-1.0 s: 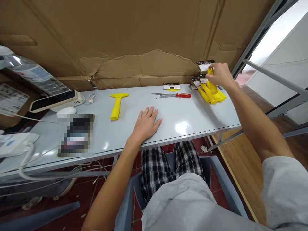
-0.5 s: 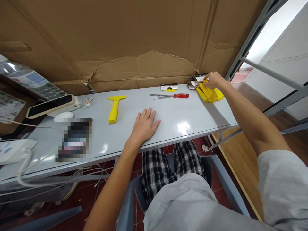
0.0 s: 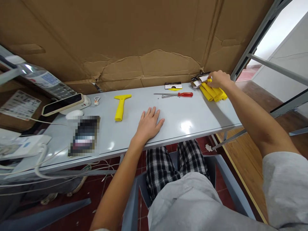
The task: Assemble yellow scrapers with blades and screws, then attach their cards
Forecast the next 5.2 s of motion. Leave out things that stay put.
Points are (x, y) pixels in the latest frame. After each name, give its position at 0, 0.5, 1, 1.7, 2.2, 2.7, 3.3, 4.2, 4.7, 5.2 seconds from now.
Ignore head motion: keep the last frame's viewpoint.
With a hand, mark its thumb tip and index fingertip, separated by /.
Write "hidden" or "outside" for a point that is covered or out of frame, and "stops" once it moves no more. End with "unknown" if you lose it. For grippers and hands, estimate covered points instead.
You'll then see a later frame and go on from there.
yellow T-shaped scraper handle: (121, 106) (121, 106) (132, 108) (146, 112) (145, 112) (145, 113) (144, 113) (145, 110) (147, 116) (150, 116)
red-handled screwdriver: (177, 94) (177, 94) (175, 94) (172, 96) (170, 95) (184, 90) (173, 88) stops
black and white packaging card: (173, 85) (173, 85) (173, 85) (167, 91) (165, 93) stops
small yellow blade clamp strip: (174, 89) (174, 89) (174, 89) (169, 95) (169, 99) stops
thin metal scraper blade: (168, 97) (168, 97) (168, 97) (165, 98) (162, 98) (161, 98) hidden hidden hidden hidden
right hand: (207, 84)/(210, 78) (194, 81)/(196, 79) (180, 85)/(179, 87) (175, 103)/(172, 98) (177, 100)/(173, 99) (185, 92)/(184, 91) (174, 96)/(171, 95) (180, 84)/(174, 90) (177, 89)/(174, 92) (179, 96)/(175, 98)

